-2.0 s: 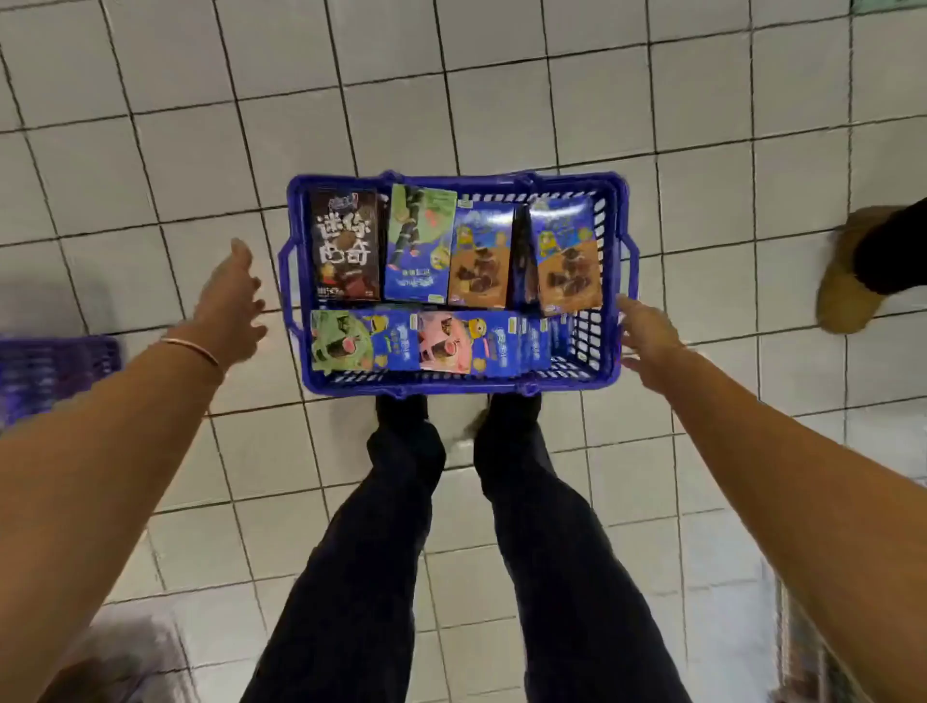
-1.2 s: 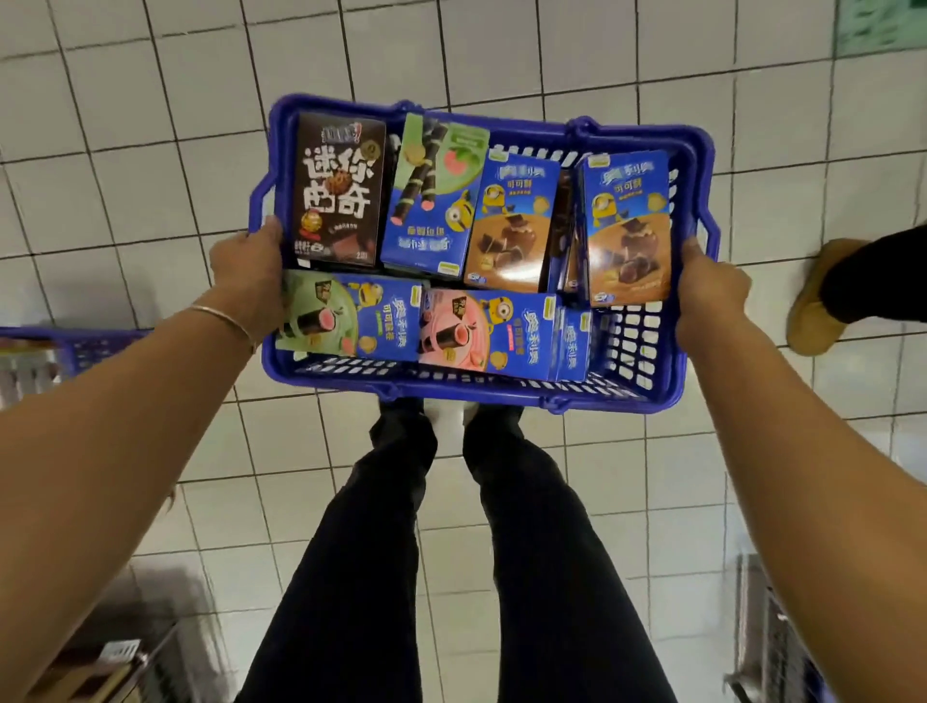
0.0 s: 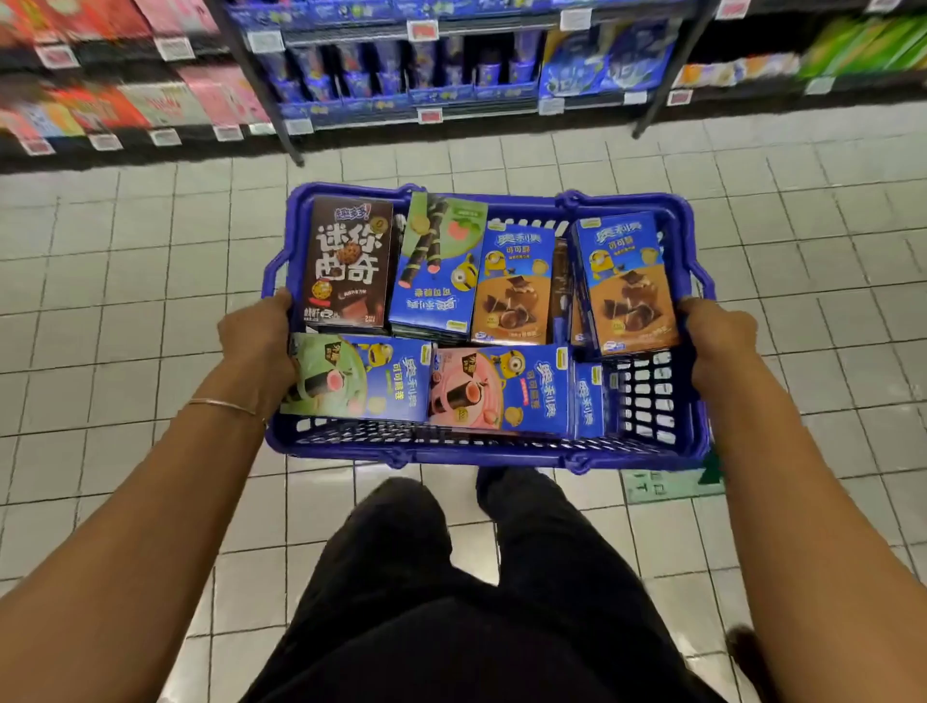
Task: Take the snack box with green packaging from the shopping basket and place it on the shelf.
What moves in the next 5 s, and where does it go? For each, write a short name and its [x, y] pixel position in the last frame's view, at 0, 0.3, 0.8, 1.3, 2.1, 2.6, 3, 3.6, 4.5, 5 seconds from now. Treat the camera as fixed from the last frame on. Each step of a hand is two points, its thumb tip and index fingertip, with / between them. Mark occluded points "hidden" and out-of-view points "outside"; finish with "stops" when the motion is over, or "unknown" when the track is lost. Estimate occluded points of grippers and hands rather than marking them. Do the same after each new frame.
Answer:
blue plastic shopping basket: [490, 328] [545, 170] [540, 129] [541, 162] stops
green and blue snack box with two wafer rolls pictured: [439, 265] [495, 132] [510, 116] [517, 155] [516, 157] [516, 156] [521, 154] [518, 154] [466, 180] [451, 177]
green and blue snack box with one wafer roll pictured: [358, 378] [439, 214] [481, 157] [504, 183] [512, 172] [512, 172] [512, 172] [512, 172] [499, 193] [496, 190]
stack of pink and blue snack boxes: [498, 388] [556, 233] [548, 186] [547, 206] [540, 218] stops
left hand: [298, 295]/[293, 307] [369, 159]/[367, 179] [420, 133]/[429, 154] [450, 161]/[469, 180] [463, 154]/[444, 162] [511, 157]/[504, 163] [522, 168]/[494, 166] [521, 165]/[503, 162] [470, 198]/[472, 189] [458, 194]/[459, 188]
right hand: [673, 303]/[684, 316] [706, 146]/[709, 153] [643, 106]/[632, 129] [608, 142]/[603, 162] [604, 140]/[622, 142] [549, 149]/[550, 150] [542, 153]/[544, 156] [529, 162]/[527, 163] [499, 209]/[503, 200] [500, 215]/[501, 195]

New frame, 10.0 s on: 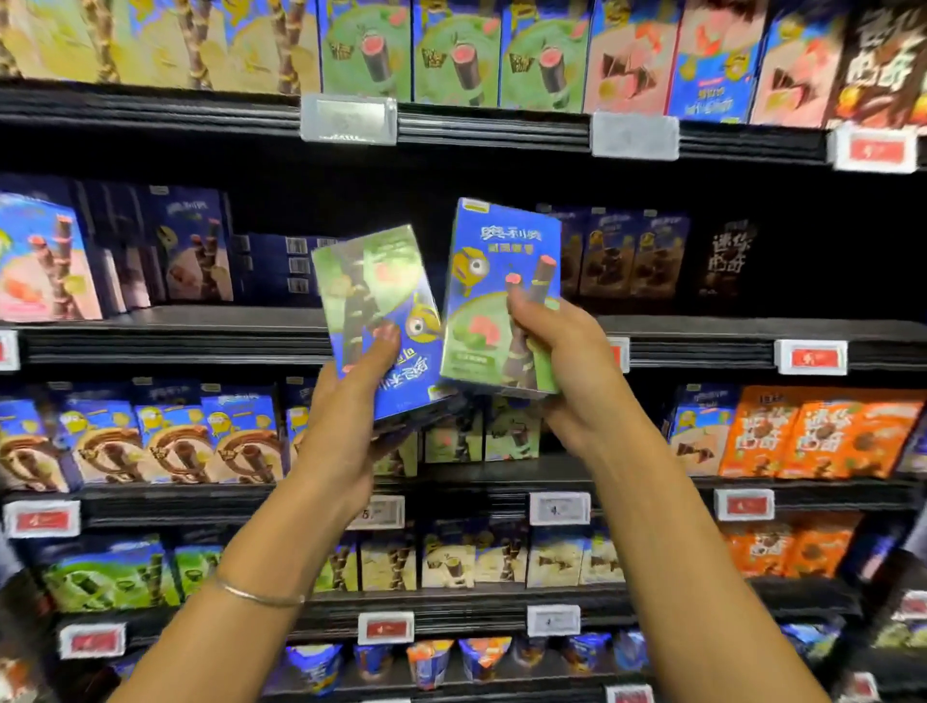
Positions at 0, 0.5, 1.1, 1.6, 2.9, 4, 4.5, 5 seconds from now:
green and blue snack box with two wafer rolls pictured: [501, 297] [520, 260] [512, 258] [511, 256] hidden [496, 229] stops
green and blue snack box with two wafer rolls pictured: [382, 322] [348, 235] [360, 230] [369, 233] [440, 236] [436, 257] [436, 255] [444, 255]
green and blue snack box with one wafer roll pictured: hidden hidden hidden hidden [345, 258] [342, 257] [382, 259] [402, 261]
green and blue snack box with one wafer roll pictured: hidden hidden hidden hidden [295, 237] [292, 226] [349, 207] [371, 212]
left hand: [402, 330]/[402, 328] [359, 243]/[380, 255] [370, 240]/[388, 253] [386, 245]/[395, 255] [324, 253]/[321, 261] [318, 247]/[318, 251] [368, 254]/[363, 259] [390, 256]/[399, 261]
right hand: [503, 299]/[486, 303] [535, 280]/[538, 267] [535, 294]/[538, 297] [531, 298]/[538, 302] [474, 263]/[473, 235] [458, 269]/[468, 259] [455, 262]/[480, 268] [470, 271]/[477, 270]

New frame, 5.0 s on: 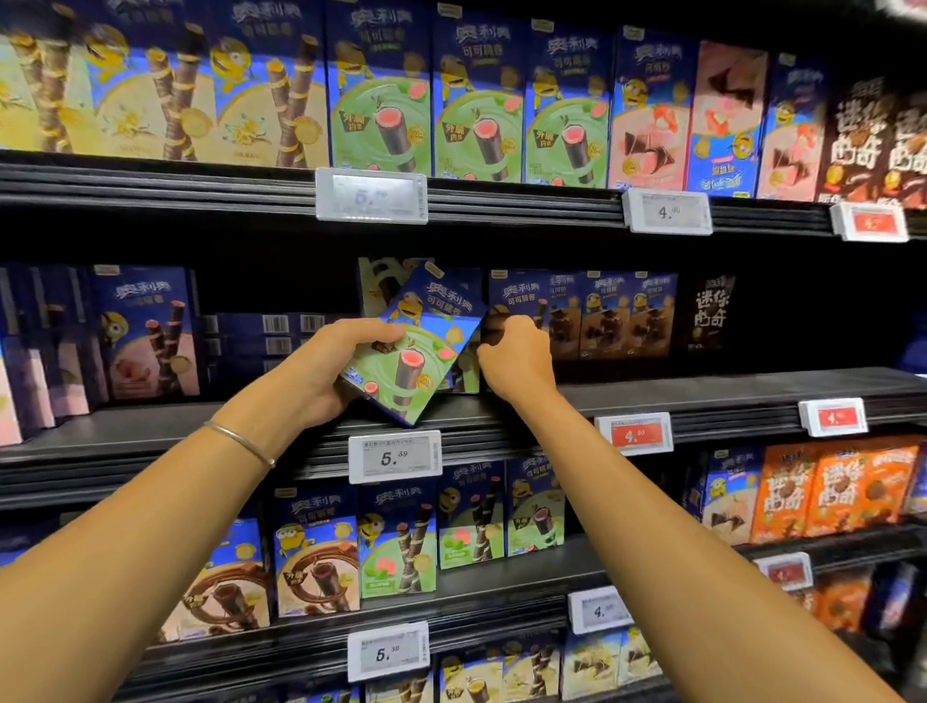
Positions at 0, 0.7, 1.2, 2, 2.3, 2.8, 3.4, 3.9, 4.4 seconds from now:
green and blue snack box with two wafer rolls pictured: [463, 333] [469, 329] [433, 324] stops
green and blue snack box with one wafer roll pictured: [416, 342] [428, 345] [411, 341] [489, 323] [498, 337] [431, 350] [514, 328] [498, 336] [445, 334]
green and blue snack box with one wafer roll pictured: [380, 290] [398, 289] [381, 283] [351, 351] [353, 364] [355, 320] [355, 327] [383, 331] [383, 328]
left hand: [404, 338]/[411, 341] [416, 338]/[423, 342] [399, 332]/[410, 342] [335, 334]/[330, 345] [327, 364]/[346, 324] [305, 281]/[359, 318] [315, 331]/[319, 321] [358, 319]/[353, 318] [372, 331]/[365, 326]
right hand: [484, 346]/[492, 345] [499, 349]/[504, 345] [481, 307]/[486, 329] [496, 313]/[490, 319] [494, 314]/[475, 323] [432, 329]/[413, 340] [509, 315]/[518, 321] [499, 330]/[513, 326] [458, 340]/[486, 338]

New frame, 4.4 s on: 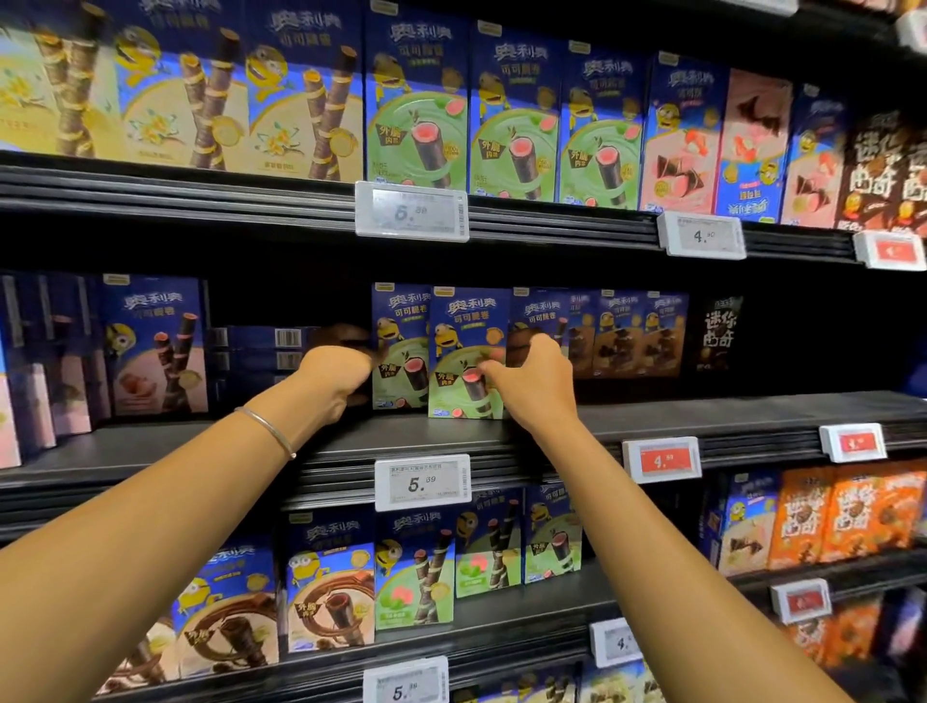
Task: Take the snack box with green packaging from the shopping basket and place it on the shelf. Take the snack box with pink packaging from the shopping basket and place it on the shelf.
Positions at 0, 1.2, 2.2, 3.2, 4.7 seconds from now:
green and blue snack box with two wafer rolls pictured: [542, 322] [540, 344] [534, 343] [535, 343] hidden
green and blue snack box with one wafer roll pictured: [468, 352] [417, 349] [408, 349] [409, 347] hidden
left hand: [391, 348]/[382, 342] [411, 372]/[386, 359] [401, 368]/[373, 339] [376, 337]/[356, 340] outside
right hand: [480, 359]/[508, 357] [518, 376]/[545, 380] [524, 381]/[536, 390] [520, 364]/[557, 362] outside

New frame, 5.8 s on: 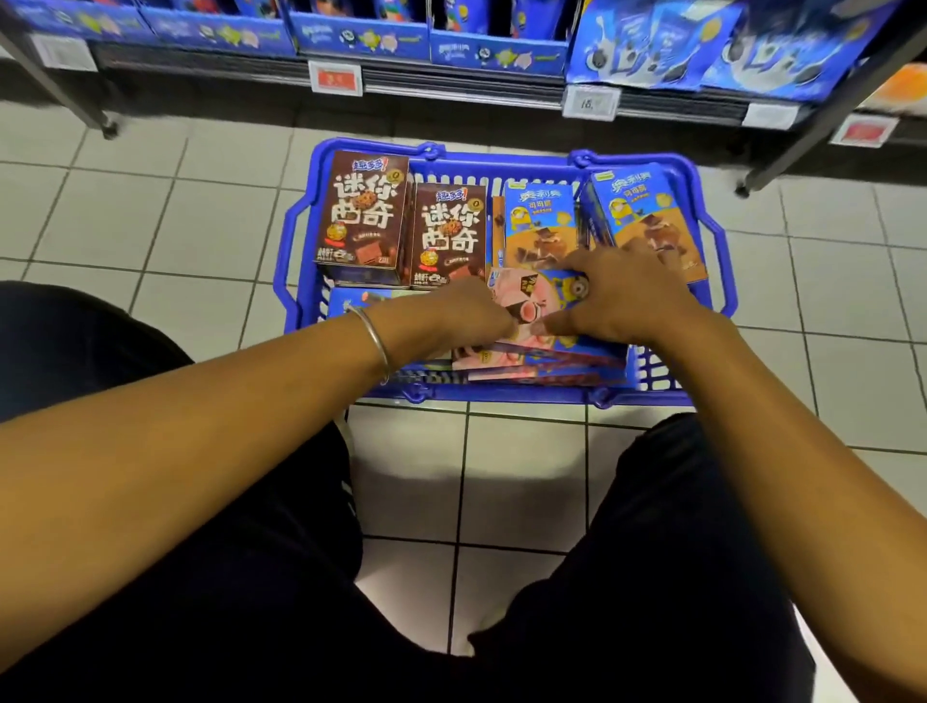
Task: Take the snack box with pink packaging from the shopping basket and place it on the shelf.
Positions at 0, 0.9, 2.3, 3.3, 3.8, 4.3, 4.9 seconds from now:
stack of pink and blue snack boxes: [558, 316] [580, 326] [556, 332] [609, 329] [589, 332] [595, 325] [613, 319]
left hand: [516, 318]/[501, 326] [536, 315]/[526, 323] [487, 347]/[485, 324] [535, 259]/[551, 308] [566, 294]/[563, 319] [569, 289]/[561, 320] [587, 285]/[588, 319]
right hand: [531, 320]/[555, 261] [560, 331]/[559, 255] [519, 365]/[526, 250] [564, 327]/[580, 245] [614, 300]/[618, 309] [621, 297]/[612, 307] [636, 289]/[630, 306]

